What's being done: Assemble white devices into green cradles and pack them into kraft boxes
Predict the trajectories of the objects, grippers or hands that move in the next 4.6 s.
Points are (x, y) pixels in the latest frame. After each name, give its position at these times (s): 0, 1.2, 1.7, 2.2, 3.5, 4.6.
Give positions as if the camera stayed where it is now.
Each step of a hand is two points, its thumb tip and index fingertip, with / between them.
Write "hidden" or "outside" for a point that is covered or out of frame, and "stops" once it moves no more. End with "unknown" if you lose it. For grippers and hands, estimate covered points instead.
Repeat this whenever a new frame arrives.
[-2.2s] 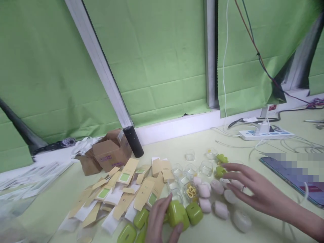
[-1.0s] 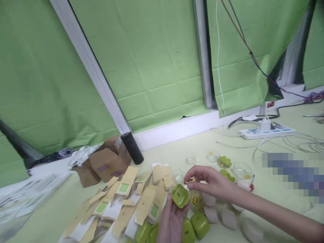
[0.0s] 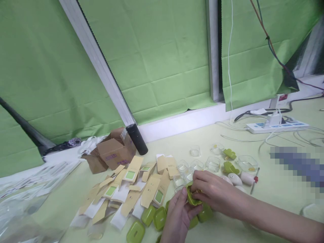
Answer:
green plastic cradle: (193, 195) (191, 197) (222, 157) (229, 156) (241, 155) (241, 155)
green plastic cradle: hidden hidden hidden outside (183, 201) (188, 200)
left hand: (187, 187)/(194, 188) (194, 197)/(195, 194) (194, 201)/(191, 193) outside/(179, 237) (180, 191)/(186, 190) (183, 194)/(188, 191)
right hand: (195, 192)/(197, 197) (199, 205)/(187, 189) (222, 165)/(216, 150) (220, 160)/(216, 158) (187, 193)/(183, 197) (188, 192)/(187, 200)

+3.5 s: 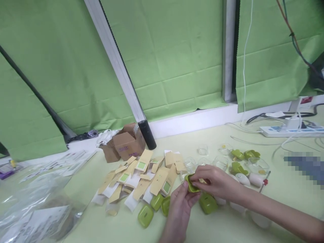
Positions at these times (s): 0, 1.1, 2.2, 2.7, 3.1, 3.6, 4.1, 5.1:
green plastic cradle: (193, 184) (197, 184) (274, 146) (268, 156) stops
green plastic cradle: hidden hidden hidden hidden (174, 183) (180, 195) (187, 191) (198, 202)
small yellow ring: hidden hidden hidden hidden hidden (194, 175) (192, 189) hidden
right hand: (194, 183)/(191, 186) (195, 183)/(194, 190) (265, 150)/(264, 143) (216, 170)/(214, 172) (206, 187)/(204, 188) (193, 179)/(193, 178) (190, 190)/(187, 194) (205, 216)/(185, 195)

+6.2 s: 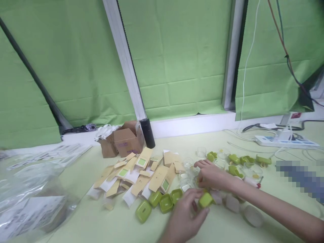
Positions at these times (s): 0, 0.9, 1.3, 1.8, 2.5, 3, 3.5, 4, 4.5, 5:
green plastic cradle: (205, 200) (188, 180) (194, 186) (198, 193) (197, 191) (211, 177) (237, 155) stops
green plastic cradle: (143, 211) (143, 211) (143, 211) (143, 211) (143, 211) (143, 211) (143, 211) (146, 212) (159, 192) (192, 179)
small yellow ring: hidden (201, 167) (198, 181) (199, 191) (202, 185) hidden hidden hidden hidden hidden
left hand: (206, 210)/(205, 198) (181, 181)/(187, 177) (186, 182)/(193, 180) (193, 187)/(199, 190) (199, 190)/(200, 194) (193, 190)/(189, 195) (167, 204)/(171, 192) (146, 221)/(147, 203) (157, 198)/(157, 187) (192, 184)/(189, 172)
right hand: (201, 182)/(203, 187) (195, 175)/(194, 173) (193, 184)/(193, 184) (198, 191)/(198, 197) (205, 196)/(193, 186) (216, 180)/(207, 167) (227, 147)/(232, 149) (205, 185)/(206, 189) (206, 165)/(199, 162) (199, 172)/(196, 169)

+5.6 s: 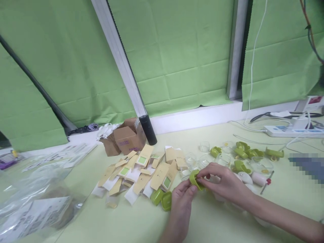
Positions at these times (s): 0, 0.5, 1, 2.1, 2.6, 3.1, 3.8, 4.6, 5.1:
green plastic cradle: (196, 180) (196, 181) (200, 180) (198, 153) (200, 152) stops
green plastic cradle: (167, 201) (167, 201) (167, 201) (167, 201) (188, 203) (182, 174) (189, 174) (194, 186) (198, 155)
small yellow ring: hidden hidden hidden hidden hidden (200, 161) (198, 171) (195, 187) hidden
left hand: (197, 187)/(198, 177) (196, 188)/(196, 181) (195, 186)/(197, 183) (165, 217)/(169, 200) (186, 220)/(176, 190) (176, 175)/(178, 166) (185, 178)/(186, 171) (193, 189)/(186, 190) (180, 186)/(178, 181)
right hand: (199, 181)/(196, 182) (200, 182)/(198, 185) (201, 181)/(200, 186) (195, 153)/(193, 151) (204, 181)/(203, 184) (200, 165)/(198, 163) (191, 175)/(188, 178) (198, 198)/(186, 177) (199, 163)/(195, 148)

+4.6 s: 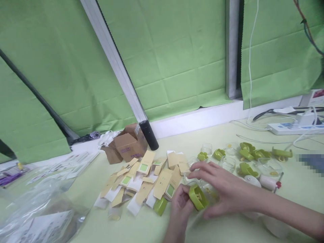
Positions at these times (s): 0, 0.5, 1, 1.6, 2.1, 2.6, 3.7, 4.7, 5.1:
green plastic cradle: (198, 197) (200, 162) (215, 153) (218, 152) stops
green plastic cradle: (185, 206) (185, 206) (185, 206) (178, 186) (192, 185) (195, 186) (208, 200) (237, 162) (237, 162)
green plastic cradle: (160, 206) (160, 206) (160, 206) (160, 206) (160, 206) (160, 206) (160, 206) (164, 212) (163, 220)
small yellow ring: hidden hidden hidden (205, 186) (195, 178) hidden hidden hidden hidden
left hand: (197, 198)/(190, 199) (184, 196)/(181, 190) (177, 219)/(185, 216) (175, 191)/(172, 180) (189, 193)/(185, 176) (196, 196)/(190, 178) (200, 194)/(198, 201) (166, 222)/(168, 209) (156, 232)/(156, 211)
right hand: (203, 209)/(189, 186) (203, 169)/(197, 153) (210, 158)/(207, 158) (208, 195)/(206, 197) (194, 182)/(196, 180) (196, 184)/(194, 188) (214, 207)/(201, 193) (208, 192)/(208, 197) (203, 179)/(201, 179)

